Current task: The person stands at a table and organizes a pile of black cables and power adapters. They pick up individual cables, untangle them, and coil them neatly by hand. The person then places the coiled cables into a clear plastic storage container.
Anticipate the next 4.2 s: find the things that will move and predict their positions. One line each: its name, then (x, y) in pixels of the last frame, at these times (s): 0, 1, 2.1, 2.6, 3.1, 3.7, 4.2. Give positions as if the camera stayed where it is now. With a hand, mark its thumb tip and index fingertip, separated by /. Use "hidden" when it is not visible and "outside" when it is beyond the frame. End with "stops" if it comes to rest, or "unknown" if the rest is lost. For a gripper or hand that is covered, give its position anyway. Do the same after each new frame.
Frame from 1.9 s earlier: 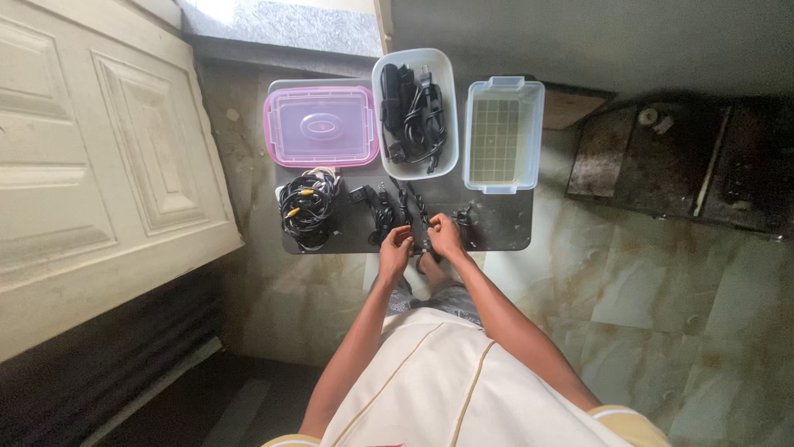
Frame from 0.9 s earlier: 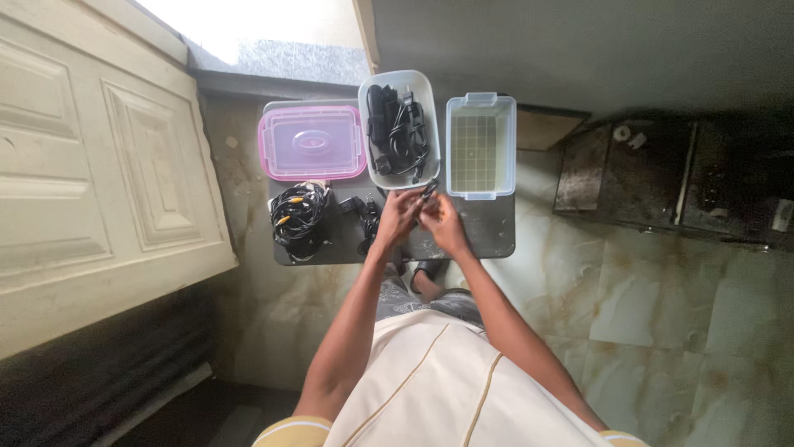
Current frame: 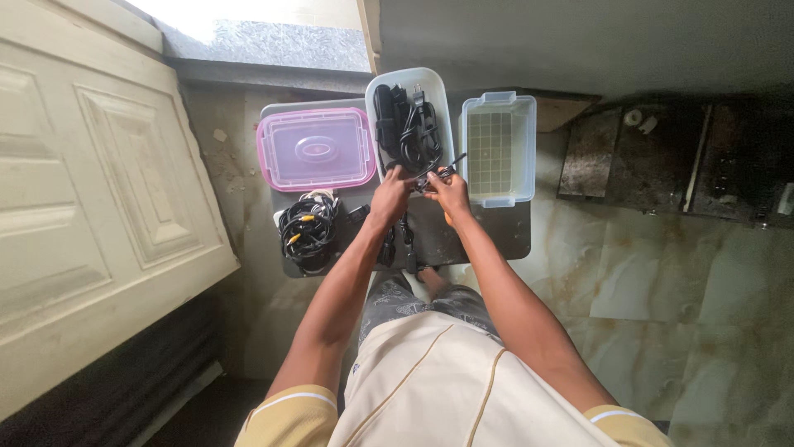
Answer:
black power adapter with wrapped cord: (408, 245) (408, 245) (408, 245) (409, 245) (404, 241) (411, 219) (402, 189)
left hand: (401, 192)/(416, 180) (415, 191)/(419, 178) (382, 249)/(380, 241) (400, 257)/(398, 247) (417, 265)/(400, 244) (413, 233)/(402, 212) (400, 202)/(392, 178)
right hand: (430, 173)/(432, 170) (434, 177)/(444, 150) (417, 240)/(415, 233) (404, 239)/(415, 228) (404, 240)/(407, 239) (424, 197)/(422, 185) (409, 165)/(408, 154)

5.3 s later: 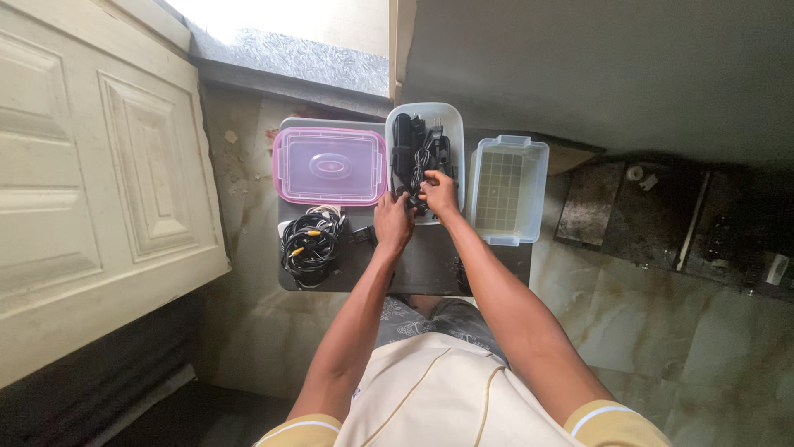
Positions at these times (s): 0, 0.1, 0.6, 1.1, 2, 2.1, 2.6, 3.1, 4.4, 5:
black coiled power cord with plug: (395, 257) (395, 257) (395, 257) (395, 257) (395, 257) (395, 257) (395, 257) (395, 267) (448, 243) (454, 197)
left hand: (415, 210)/(406, 192) (415, 210)/(406, 194) (412, 201)/(410, 195) (411, 205)/(412, 189) (392, 276)/(374, 264) (394, 277)/(378, 265) (391, 280)/(382, 266) (393, 276)/(386, 262) (438, 264)/(439, 253) (443, 214)/(444, 191)
right hand: (419, 180)/(420, 168) (420, 180)/(423, 163) (416, 184)/(415, 164) (420, 191)/(419, 167) (419, 267)/(413, 260) (416, 275)/(409, 268) (414, 286)/(408, 279) (419, 287)/(415, 273) (451, 234)/(449, 223) (451, 197)/(461, 176)

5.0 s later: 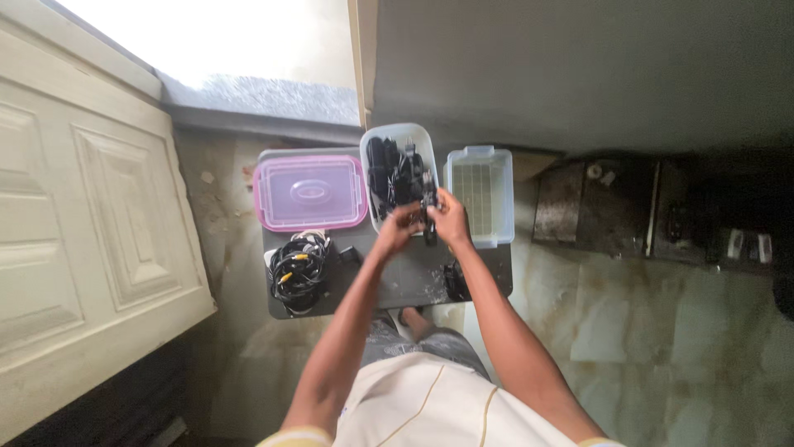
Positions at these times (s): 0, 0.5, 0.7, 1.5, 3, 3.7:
black coiled power cord with plug: (429, 209) (423, 158) (422, 150) (422, 142) (429, 160) (429, 160)
black plug adapter with bundled cable: (351, 258) hidden hidden hidden (360, 259) (392, 260)
left hand: (421, 226)/(421, 203) (415, 174)/(416, 143) (417, 164)/(411, 134) (417, 165)/(426, 138) (376, 273)/(353, 261) (400, 276)/(389, 259)
right hand: (428, 208)/(435, 188) (426, 171)/(434, 158) (427, 164)/(432, 150) (419, 182)/(429, 154) (401, 278)/(398, 269) (405, 266)/(400, 269)

